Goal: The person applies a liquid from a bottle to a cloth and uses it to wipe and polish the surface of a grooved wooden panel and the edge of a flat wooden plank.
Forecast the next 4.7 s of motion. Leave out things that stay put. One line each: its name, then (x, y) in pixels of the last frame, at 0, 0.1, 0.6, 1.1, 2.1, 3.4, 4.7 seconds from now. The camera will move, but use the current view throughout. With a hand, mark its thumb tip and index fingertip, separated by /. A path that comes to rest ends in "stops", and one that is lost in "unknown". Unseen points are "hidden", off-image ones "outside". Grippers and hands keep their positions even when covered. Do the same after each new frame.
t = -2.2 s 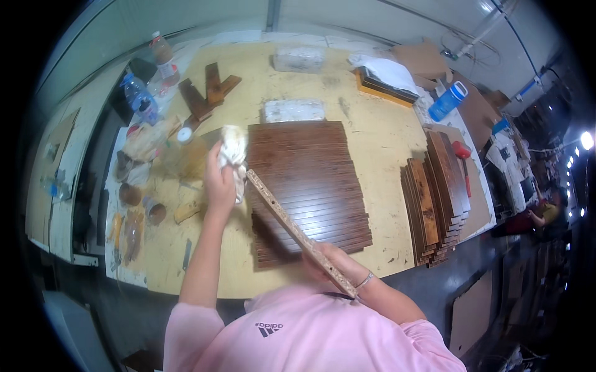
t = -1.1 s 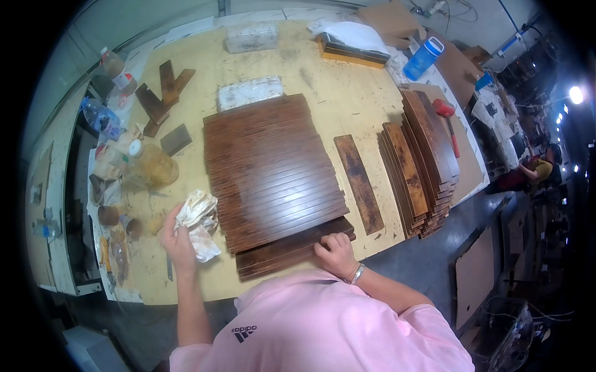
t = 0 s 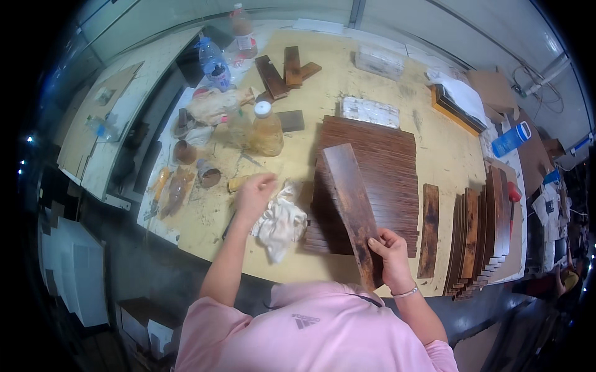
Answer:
yellow sanding block: (238, 183) (249, 177) (293, 183) (301, 200) (296, 150) (395, 265) (318, 167)
dark brown wooden plank: (354, 212) (356, 212) (357, 199) (363, 204) (341, 210) (375, 202) (384, 221)
left hand: (272, 185)/(272, 176) (254, 182)/(252, 172) (286, 186)/(288, 170) (300, 208)/(298, 187) (297, 171)/(302, 147) (373, 267)/(391, 253) (312, 177)/(308, 159)
right hand: (370, 240)/(369, 234) (369, 240)/(368, 235) (364, 221)/(366, 219) (366, 223)/(368, 222) (355, 233)/(357, 229) (369, 215)/(359, 217) (383, 245)/(373, 252)

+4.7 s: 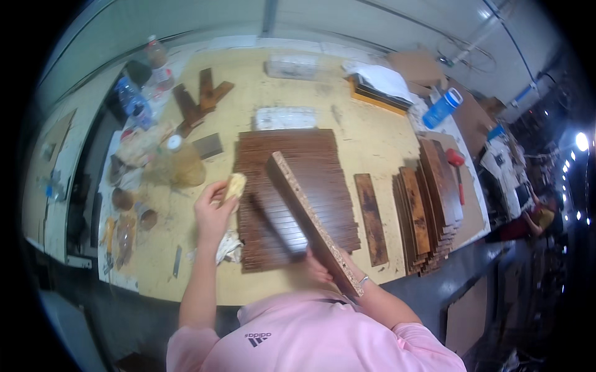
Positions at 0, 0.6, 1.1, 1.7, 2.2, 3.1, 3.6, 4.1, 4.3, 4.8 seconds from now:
yellow sanding block: (235, 188) (217, 211) (214, 219) (196, 217) (304, 267) (216, 182) (222, 190) (220, 192) (237, 204) (233, 203)
dark brown wooden plank: (314, 223) (373, 218) stops
dark brown wooden plank: hidden hidden (301, 264) (286, 246) (296, 199) (292, 236) (290, 233) (297, 240) (297, 242) (308, 244)
left hand: (234, 198)/(227, 182) (214, 221)/(209, 205) (209, 228)/(204, 214) (197, 230)/(187, 211) (289, 270)/(292, 252) (226, 196)/(217, 178) (236, 198)/(226, 180) (231, 203)/(226, 182) (240, 215)/(241, 193) (233, 213)/(232, 193)
right hand: (321, 246)/(313, 256) (380, 231)/(384, 226) (320, 269)/(323, 260) (314, 259)/(318, 257) (307, 214)/(309, 220) (315, 251)/(317, 252) (319, 253)/(324, 248) (324, 256)/(326, 252) (325, 256)/(328, 256) (331, 253)/(329, 259)

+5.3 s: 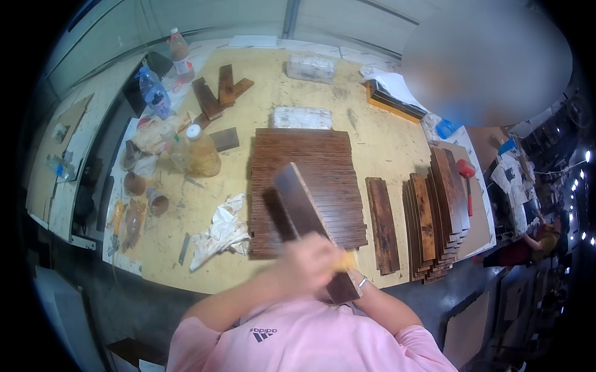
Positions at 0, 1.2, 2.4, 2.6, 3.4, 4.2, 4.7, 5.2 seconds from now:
stained white cloth: (223, 231) (223, 231) (229, 222) (251, 195) (279, 232) (291, 232) (222, 208) (227, 224)
yellow sanding block: (341, 262) (341, 289) (179, 197) stops
dark brown wooden plank: (312, 226) (343, 201) (324, 226) (314, 217) (384, 225) stops
dark brown wooden plank: hidden hidden hidden hidden hidden (264, 249) (302, 226) (312, 211)
left hand: (329, 266)/(340, 251) (325, 293)/(340, 276) (225, 236)/(225, 221) (234, 210)/(241, 190) (245, 248)/(257, 235) (289, 272)/(300, 260) (223, 205)/(222, 194) (164, 213)/(162, 208)
right hand: (319, 249)/(310, 261) (337, 212)/(326, 217) (323, 243)/(318, 257) (313, 234)/(302, 249) (395, 232)/(398, 231) (332, 265)/(336, 261) (329, 254)/(328, 245) (324, 240)/(328, 237)

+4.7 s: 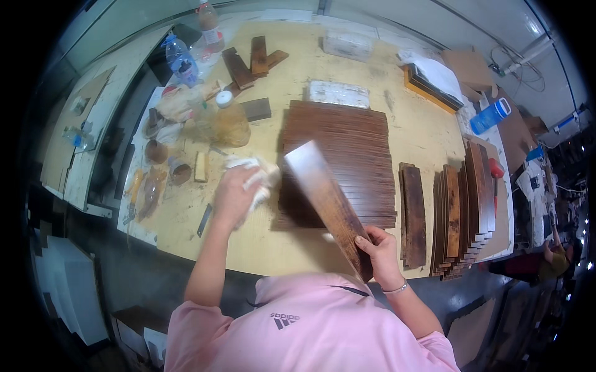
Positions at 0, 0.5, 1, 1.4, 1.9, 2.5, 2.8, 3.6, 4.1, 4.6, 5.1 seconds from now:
stained white cloth: (250, 181) (254, 198) stops
yellow sanding block: (201, 166) (201, 166) (197, 165) (283, 151) (324, 222) (262, 152) (274, 154) (281, 153) (286, 157) (320, 160) (279, 186)
dark brown wooden plank: (331, 206) (342, 192) (328, 187) (322, 177) (348, 160) (328, 210) (330, 207) (334, 210) (359, 210) (361, 222) (419, 215)
left hand: (249, 178)/(248, 166) (185, 183)/(183, 179) (203, 177)/(191, 171) (283, 173)/(277, 153) (316, 235)/(317, 218) (268, 167)/(259, 154) (278, 169)/(269, 157) (284, 172)/(280, 160) (281, 175)/(273, 163) (312, 180)/(308, 168) (269, 196)/(269, 191)
right hand: (355, 238)/(355, 229) (354, 224)/(357, 220) (341, 217)/(348, 216) (337, 206)/(341, 205) (355, 189)/(358, 190) (354, 238)/(356, 235) (357, 238)/(360, 234) (363, 239)/(367, 233) (365, 232)/(354, 240) (367, 244)/(359, 257) (431, 229)/(428, 234)

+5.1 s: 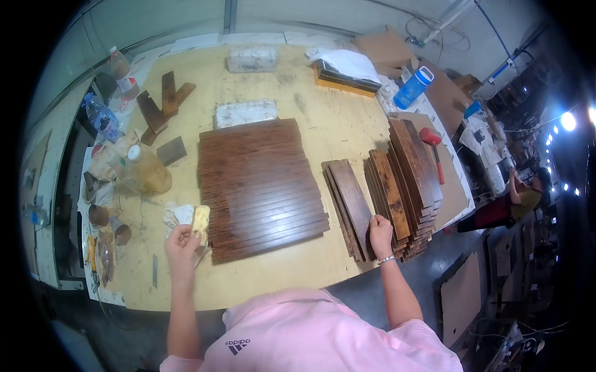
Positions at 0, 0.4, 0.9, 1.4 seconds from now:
yellow sanding block: (200, 224) (189, 221) (180, 224) (195, 229)
dark brown wooden plank: hidden (270, 247) (271, 250) (259, 224)
left hand: (197, 235)/(196, 230) (190, 239)/(185, 213) (177, 235)/(184, 222) (202, 246)/(193, 225)
right hand: (372, 216)/(371, 222) (302, 246)/(303, 233) (306, 253)/(303, 246) (292, 246)/(287, 241)

